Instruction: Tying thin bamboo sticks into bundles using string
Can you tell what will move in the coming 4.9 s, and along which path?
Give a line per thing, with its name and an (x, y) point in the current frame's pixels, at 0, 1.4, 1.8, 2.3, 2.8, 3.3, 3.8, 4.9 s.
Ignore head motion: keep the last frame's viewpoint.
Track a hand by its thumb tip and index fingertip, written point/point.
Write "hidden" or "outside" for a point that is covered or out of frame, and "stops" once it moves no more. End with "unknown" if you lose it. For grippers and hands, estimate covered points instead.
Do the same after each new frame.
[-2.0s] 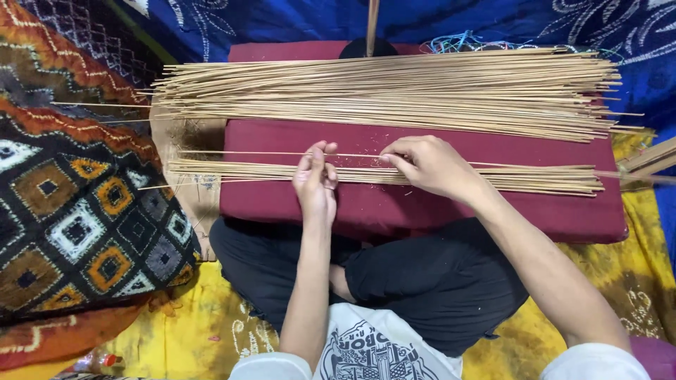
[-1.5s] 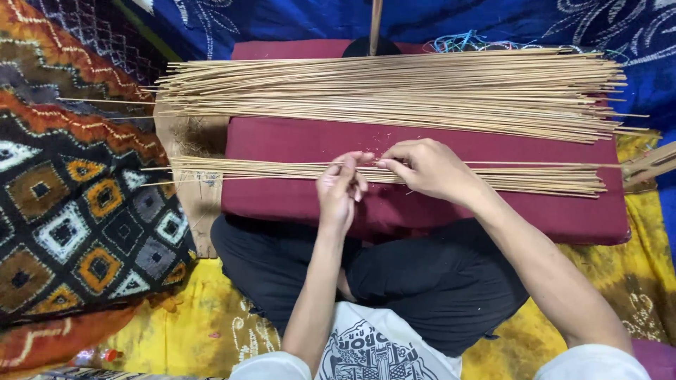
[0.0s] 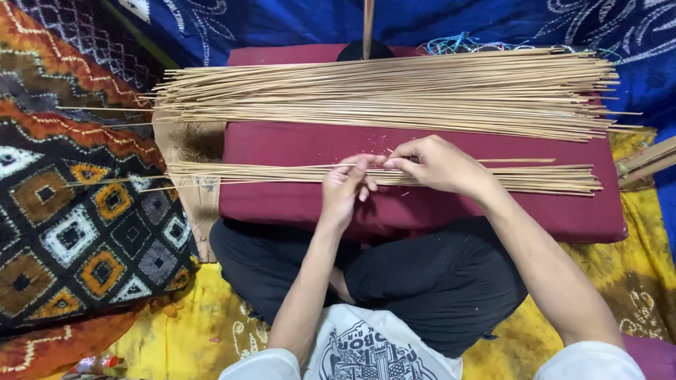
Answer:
thin bamboo stick: (312, 166) (169, 165) (176, 169) (182, 160) (193, 173) (183, 160) (182, 158) (288, 155)
left hand: (362, 159)/(371, 157) (371, 149)/(378, 145) (378, 153)/(383, 146) (366, 143)/(371, 137) (363, 144)/(371, 137) (357, 140)/(365, 135) (374, 177)/(383, 173) (349, 149)/(362, 147)
right hand: (397, 166)/(391, 171) (407, 157)/(399, 161) (411, 158)/(403, 164) (427, 139)/(415, 141) (410, 140)/(407, 155) (409, 130)/(406, 146) (415, 137)/(409, 138) (407, 156)/(393, 148)

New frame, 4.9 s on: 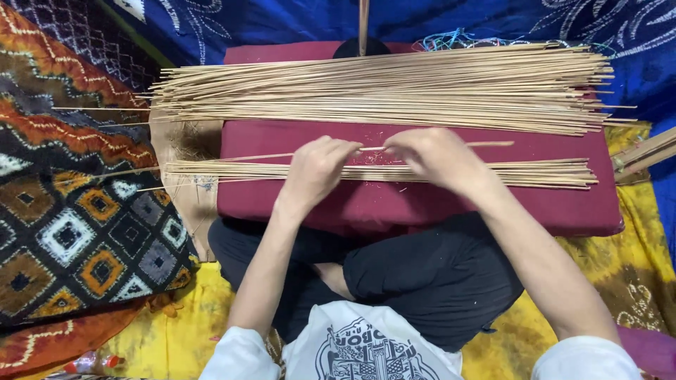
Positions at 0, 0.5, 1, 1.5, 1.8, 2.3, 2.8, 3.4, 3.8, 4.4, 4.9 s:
thin bamboo stick: (285, 155) (366, 165) (377, 172) (383, 167) (384, 165) (385, 157) stops
thin bamboo stick: hidden hidden hidden hidden hidden hidden hidden (355, 94) (348, 106) (305, 142) (319, 128)
left hand: (347, 149)/(360, 146) (342, 164)/(350, 165) (361, 169)/(369, 172) (362, 173)/(365, 176) (361, 182)/(362, 172) (352, 141)/(354, 135) (351, 101)/(351, 96) (350, 97)/(355, 87) (350, 99)/(362, 96) (371, 134)/(385, 127) (355, 125)/(366, 121)
right hand: (405, 155)/(391, 147) (427, 158)/(421, 158) (422, 173)/(419, 172) (436, 177)/(432, 174) (426, 182)/(423, 171) (416, 139)/(415, 132) (413, 98)/(415, 91) (419, 96)/(417, 85) (419, 100)/(412, 97) (402, 133)/(391, 131) (409, 127)/(404, 124)

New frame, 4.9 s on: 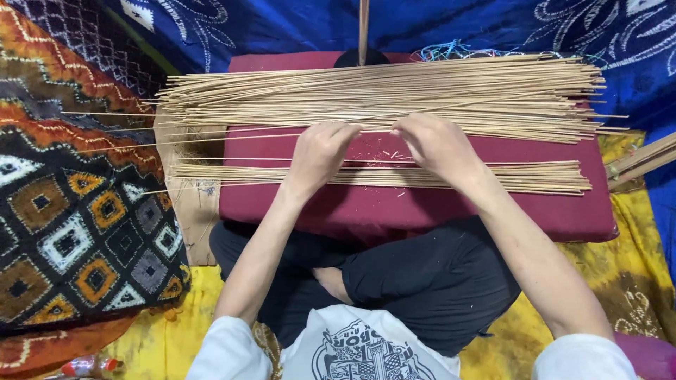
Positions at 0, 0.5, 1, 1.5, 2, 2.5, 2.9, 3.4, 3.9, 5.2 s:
thin bamboo stick: (317, 133) (299, 147) (300, 147) (295, 146) (303, 145) (293, 150) (274, 152) (243, 164) (207, 165) (184, 178)
left hand: (351, 131)/(362, 127) (361, 138)/(372, 135) (360, 140)/(365, 138) (357, 138)/(361, 137) (362, 137)/(369, 136) (368, 143)/(375, 138) (366, 142)/(376, 138) (375, 145)/(385, 142) (378, 147)/(390, 144) (365, 152)/(373, 147)
right hand: (404, 134)/(398, 130) (398, 138)/(391, 136) (401, 139)/(396, 137) (404, 135)/(401, 135) (406, 135)/(400, 133) (404, 142)/(396, 139) (409, 143)/(402, 142) (401, 144)/(400, 152) (412, 152)/(410, 159) (419, 148)/(409, 150)

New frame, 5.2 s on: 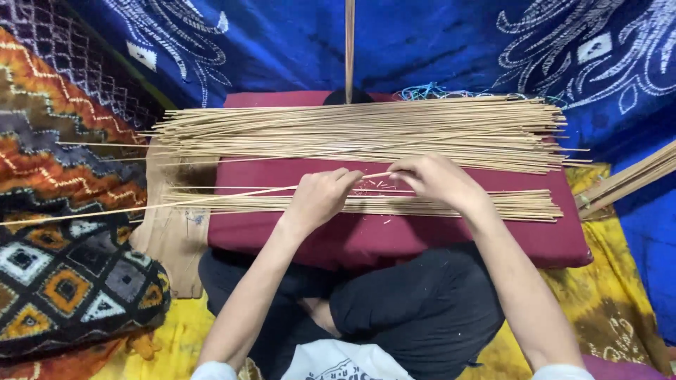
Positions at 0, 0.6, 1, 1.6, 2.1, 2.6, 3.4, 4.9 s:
thin bamboo stick: (174, 204) (180, 191) (177, 200) (178, 192) (203, 189) (253, 181) (331, 183) (446, 181)
left hand: (352, 180)/(360, 176) (359, 175)/(367, 175) (364, 177)/(368, 177) (356, 178)/(359, 176) (352, 180)/(359, 174) (351, 180)/(358, 180) (346, 185)/(353, 184) (339, 182)/(346, 181)
right hand: (403, 177)/(393, 178) (397, 171)/(399, 179) (397, 172)/(402, 181) (405, 175)/(401, 180) (406, 176)/(401, 181) (401, 184)/(389, 187) (396, 188)/(386, 191) (401, 186)/(395, 191)

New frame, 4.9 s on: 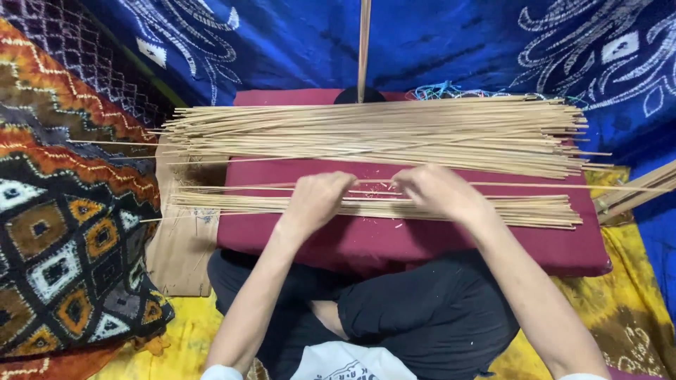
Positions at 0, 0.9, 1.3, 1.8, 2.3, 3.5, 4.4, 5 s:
thin bamboo stick: (454, 183) (478, 195) (470, 204) (446, 216) (437, 212) (462, 205) (471, 220) (487, 226)
left hand: (346, 183)/(353, 183) (345, 188)/(349, 192) (346, 185)/(347, 191) (346, 188)/(348, 190) (351, 192)/(351, 196) (328, 193)/(344, 188) (330, 189)/(337, 190) (344, 199)/(353, 200)
right hand: (408, 187)/(402, 192) (399, 193)/(392, 199) (397, 196)/(394, 202) (394, 203)/(392, 209) (392, 203)/(387, 207) (387, 196)/(382, 201) (389, 201)/(385, 208) (379, 207)/(381, 212)

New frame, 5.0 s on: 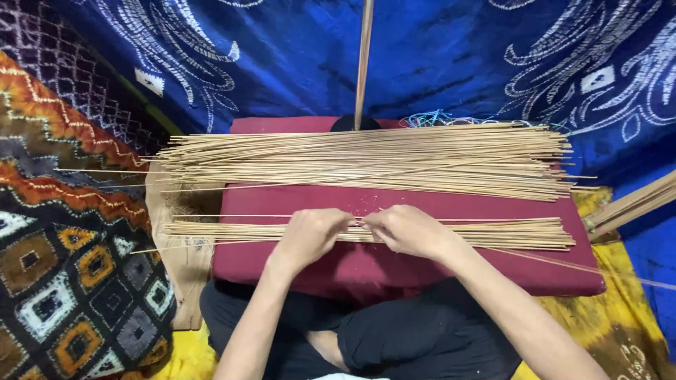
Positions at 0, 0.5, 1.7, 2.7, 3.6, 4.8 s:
thin bamboo stick: (481, 246) (497, 249) (500, 237) (485, 228) (483, 227) (488, 238)
left hand: (340, 223)/(350, 224) (344, 217)/(349, 215) (326, 217)/(330, 214) (331, 211)/(335, 206) (334, 215)/(339, 211) (346, 219)/(352, 216)
right hand: (376, 230)/(378, 235) (374, 226)/(378, 240) (371, 224)/(384, 237) (366, 219)/(365, 232) (365, 224)/(379, 234) (370, 224)/(360, 231)

